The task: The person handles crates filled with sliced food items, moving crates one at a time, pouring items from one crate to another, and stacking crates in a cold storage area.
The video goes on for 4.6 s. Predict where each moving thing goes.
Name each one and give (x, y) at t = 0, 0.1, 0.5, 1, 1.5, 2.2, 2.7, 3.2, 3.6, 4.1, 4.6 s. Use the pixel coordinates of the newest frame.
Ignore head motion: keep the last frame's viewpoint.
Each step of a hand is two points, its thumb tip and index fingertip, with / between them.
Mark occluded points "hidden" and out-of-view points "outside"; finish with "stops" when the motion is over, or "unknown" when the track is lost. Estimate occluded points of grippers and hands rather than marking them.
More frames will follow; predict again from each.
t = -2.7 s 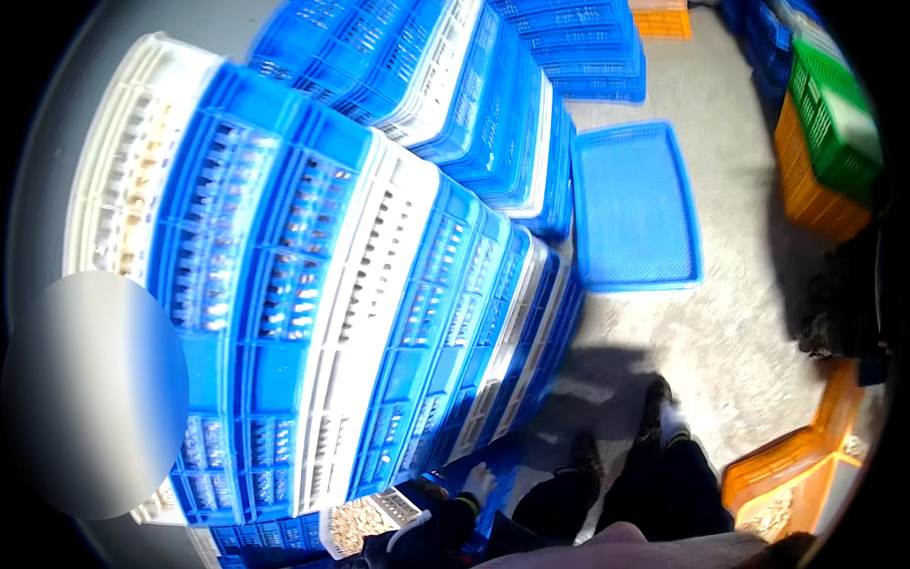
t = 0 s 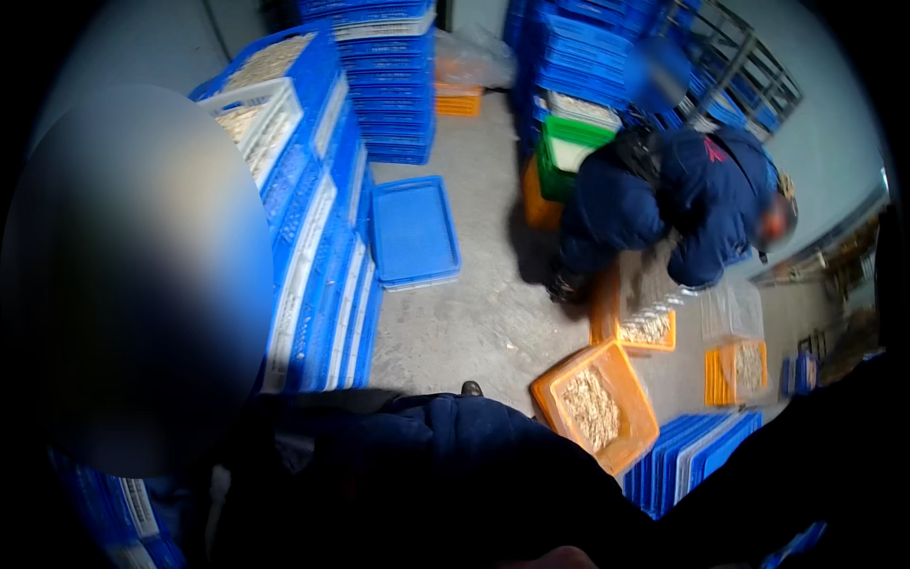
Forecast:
white crate of sliced food: (253, 128) (253, 128) (253, 128) (220, 224) (230, 237) (233, 238) (223, 254) (255, 260) (308, 268) (310, 290) (309, 280)
left hand: (296, 81)/outside (178, 80)/outside (71, 320)/(57, 282) (145, 332)/(124, 324) (145, 360)/(114, 345) (107, 344)/(98, 321) (95, 338)/(102, 312) (125, 230)/(128, 208) (154, 227)/(158, 204) (167, 273)/(170, 250) (169, 281)/(174, 264)

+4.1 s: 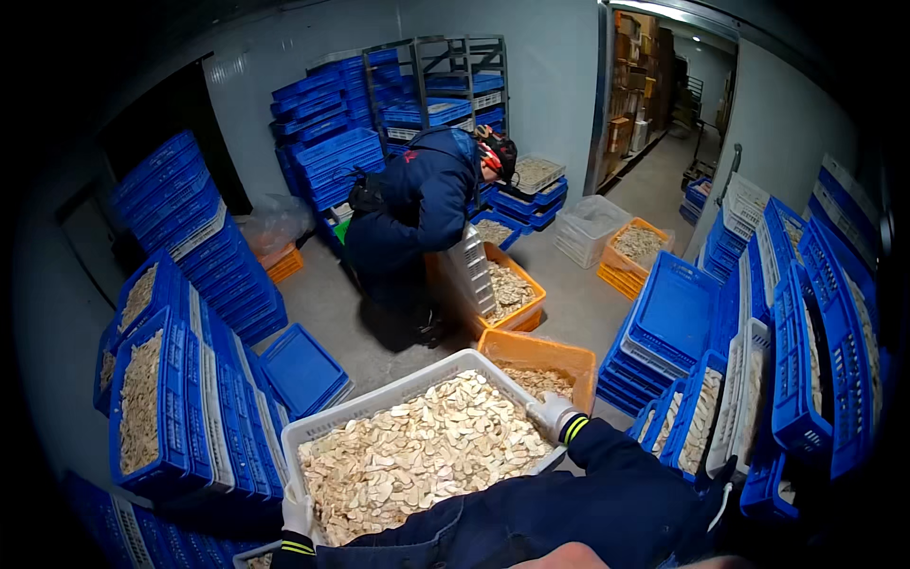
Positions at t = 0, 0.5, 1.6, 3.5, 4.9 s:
white crate of sliced food: (419, 455) (410, 454) (446, 459) (452, 510) (433, 477)
left hand: (307, 497)/(293, 479) (306, 503)/(296, 489) (335, 508)/(331, 500) (383, 539)/(373, 534) (404, 469)/(394, 461)
right hand: (530, 407)/(538, 406) (527, 419)/(526, 406) (538, 417)/(547, 412) (534, 456)/(546, 455) (422, 403)/(418, 392)

